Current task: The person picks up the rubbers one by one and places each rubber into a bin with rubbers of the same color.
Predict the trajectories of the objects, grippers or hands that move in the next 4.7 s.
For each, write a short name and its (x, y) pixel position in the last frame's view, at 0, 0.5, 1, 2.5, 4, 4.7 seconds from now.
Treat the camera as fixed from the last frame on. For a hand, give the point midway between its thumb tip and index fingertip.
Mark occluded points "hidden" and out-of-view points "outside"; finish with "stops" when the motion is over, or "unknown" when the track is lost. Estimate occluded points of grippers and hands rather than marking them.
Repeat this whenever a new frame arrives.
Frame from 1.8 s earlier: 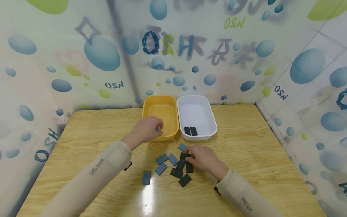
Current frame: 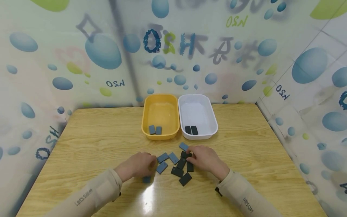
blue rubber: (147, 178) (147, 178) (147, 178) (145, 169) (151, 143) (159, 132)
left hand: (150, 171) (150, 172) (149, 173) (147, 164) (153, 141) (160, 129)

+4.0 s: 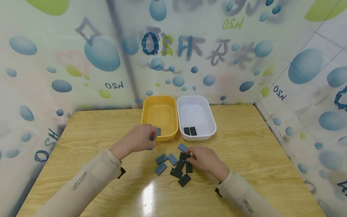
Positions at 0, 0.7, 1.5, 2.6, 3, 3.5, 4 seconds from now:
blue rubber: (150, 145) (157, 133) (164, 128) hidden hidden hidden (163, 132)
left hand: (152, 143) (158, 130) (164, 126) (164, 129) (164, 129) (164, 129) (165, 126)

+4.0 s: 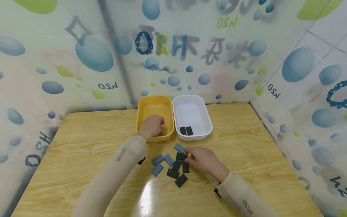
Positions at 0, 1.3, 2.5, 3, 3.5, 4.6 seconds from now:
left hand: (161, 126) (160, 144) (154, 154) (154, 156) stops
right hand: (182, 158) (181, 159) (176, 157) stops

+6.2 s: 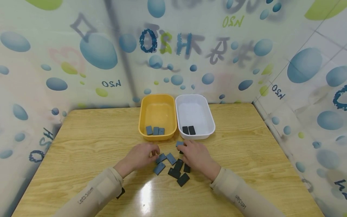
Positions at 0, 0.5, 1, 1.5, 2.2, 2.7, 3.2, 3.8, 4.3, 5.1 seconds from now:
black rubber: (182, 152) (188, 142) (195, 130) (197, 123) (196, 123) (197, 126) (197, 128) stops
left hand: (156, 157) (156, 157) (156, 158) (155, 158) (155, 159) (156, 160) (156, 160) (158, 159) (163, 157) (178, 151)
right hand: (178, 152) (184, 142) (193, 131) (194, 123) (193, 124) (194, 127) (194, 127) (194, 123) (191, 134) (193, 154)

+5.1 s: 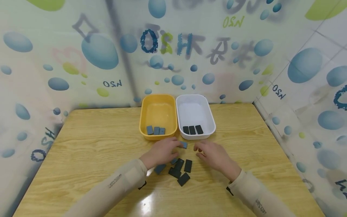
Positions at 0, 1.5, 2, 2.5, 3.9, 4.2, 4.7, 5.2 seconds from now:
blue rubber: (183, 145) (183, 146) (184, 146) (184, 148) (178, 149) (175, 143) (171, 133) (170, 125)
left hand: (178, 151) (182, 147) (182, 148) (182, 148) (178, 149) (175, 144) (172, 134) (170, 125)

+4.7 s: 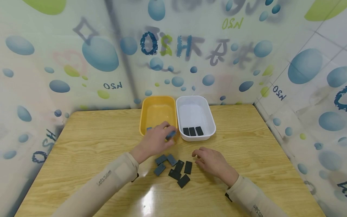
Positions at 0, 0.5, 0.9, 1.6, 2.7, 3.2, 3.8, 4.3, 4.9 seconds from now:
blue rubber: (171, 135) (170, 127) (169, 123) (171, 126) hidden hidden hidden hidden (169, 132)
left hand: (172, 135) (170, 127) (169, 123) (168, 129) (169, 130) (169, 127) (171, 129) (173, 141) (166, 154)

